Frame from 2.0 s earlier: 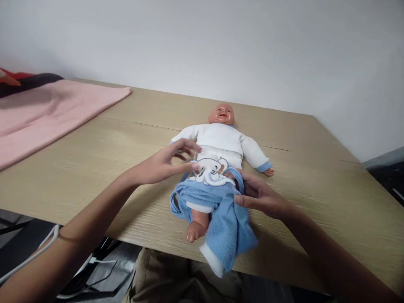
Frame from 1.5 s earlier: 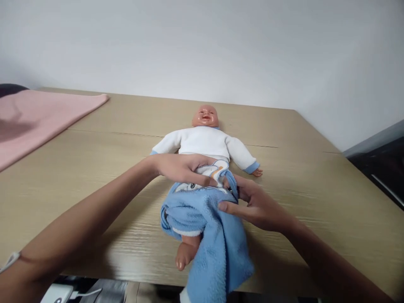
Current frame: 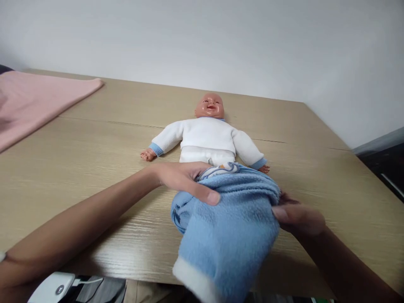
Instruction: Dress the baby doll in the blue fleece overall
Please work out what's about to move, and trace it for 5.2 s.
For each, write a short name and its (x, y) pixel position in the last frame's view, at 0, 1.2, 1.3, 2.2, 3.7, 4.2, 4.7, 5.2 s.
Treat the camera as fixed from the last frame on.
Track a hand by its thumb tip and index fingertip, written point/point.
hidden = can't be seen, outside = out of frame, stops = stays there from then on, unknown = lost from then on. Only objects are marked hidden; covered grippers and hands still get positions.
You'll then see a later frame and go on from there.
blue fleece overall: (224, 215) (223, 195) (222, 194) (227, 232) (217, 205) (213, 205) (208, 199) (209, 194)
left hand: (215, 210)/(229, 201) (220, 203)/(218, 197) (220, 199)/(218, 194) (219, 213)/(224, 206) (227, 217)/(218, 208) (216, 194)/(205, 169) (182, 182)/(179, 184) (188, 181)/(188, 178)
right hand: (266, 215)/(236, 201) (263, 241)/(248, 236) (235, 216)/(232, 206) (236, 260)/(245, 257) (238, 217)/(233, 194) (247, 200)/(248, 199) (232, 176)/(232, 171) (236, 172)/(237, 169)

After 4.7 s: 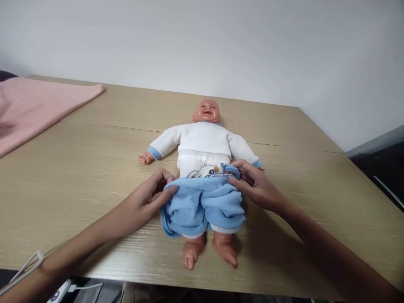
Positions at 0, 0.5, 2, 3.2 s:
blue fleece overall: (203, 200) (205, 195) (207, 172) (209, 175)
left hand: (178, 184)/(176, 186) (184, 183)/(185, 180) (189, 138)/(187, 145) (182, 143)/(181, 148)
right hand: (227, 177)/(228, 173) (231, 174)/(232, 171) (227, 142)/(231, 148) unknown

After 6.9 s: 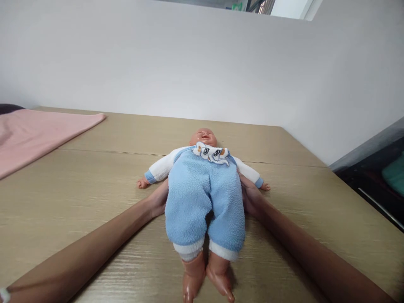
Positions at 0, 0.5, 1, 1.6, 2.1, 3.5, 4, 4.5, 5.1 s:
blue fleece overall: (206, 192) (206, 194) (201, 195) (199, 198) (199, 198) (194, 196) stops
baby doll: (205, 173) (204, 174) (200, 176) (200, 176) (200, 176) (197, 175) stops
right hand: (233, 167)/(222, 170) (234, 166)/(226, 165) (232, 168)/(223, 170) (206, 156)/(205, 153) (203, 157)/(204, 158) (163, 148)/(153, 145) (175, 151)/(164, 151) (181, 145)/(188, 147) (188, 143)/(194, 147)

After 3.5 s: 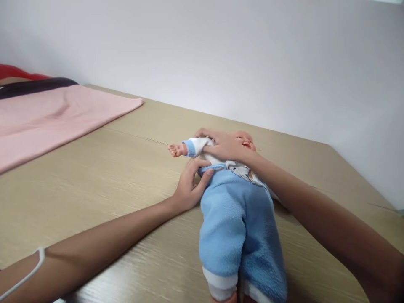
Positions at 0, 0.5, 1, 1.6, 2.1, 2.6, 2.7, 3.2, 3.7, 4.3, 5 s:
blue fleece overall: (240, 215) (238, 215) (234, 212) (231, 212) (233, 212) (233, 211) (231, 211) (232, 212) (230, 213) (228, 214) (233, 218)
left hand: (212, 168)/(211, 170) (198, 159)/(200, 160) (207, 147)/(204, 153) (220, 147)/(213, 150) unknown
right hand: (204, 149)/(194, 143) (219, 156)/(207, 153) (230, 152)/(231, 153) (237, 150)/(237, 154) (238, 150)/(237, 155) (239, 150)/(239, 156) (238, 150)/(239, 156) (236, 154)/(238, 159) (259, 166)/(259, 170) (298, 209)/(304, 195) (271, 172)/(283, 163)

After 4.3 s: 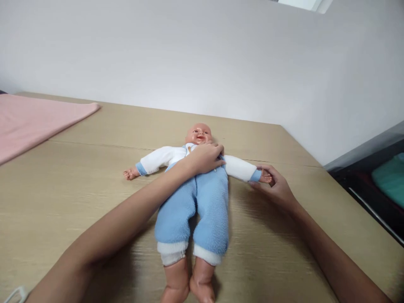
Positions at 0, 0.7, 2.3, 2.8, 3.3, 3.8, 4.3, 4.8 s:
left hand: (224, 161)/(222, 156) (232, 168)/(229, 163) (219, 150)/(216, 148) (218, 148)/(216, 147) (210, 149)/(212, 147) (215, 150)/(214, 147) (172, 161)/(173, 163) (172, 170)/(172, 172)
right hand: (249, 180)/(254, 168) (222, 154)/(232, 145) unknown

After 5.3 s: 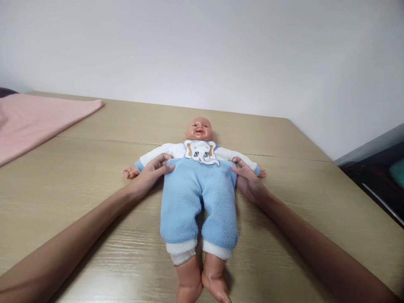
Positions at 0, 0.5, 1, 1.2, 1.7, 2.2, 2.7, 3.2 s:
blue fleece overall: (200, 192) (200, 192) (202, 190) (201, 190) (202, 196) (202, 196) (202, 196) (189, 195)
left hand: (177, 165)/(172, 164) (176, 176)/(174, 167) (185, 278)/(169, 231) (179, 278)/(173, 243) (174, 256)/(158, 218) (231, 170)/(229, 147) (222, 143)/(219, 137) (198, 125)/(196, 126)
right hand: (231, 167)/(234, 161) (229, 177)/(227, 168) (221, 191)/(207, 179) (220, 192)/(208, 181) (247, 175)/(244, 154) (247, 167)/(255, 151) (233, 168)/(229, 159) (213, 167)/(209, 156)

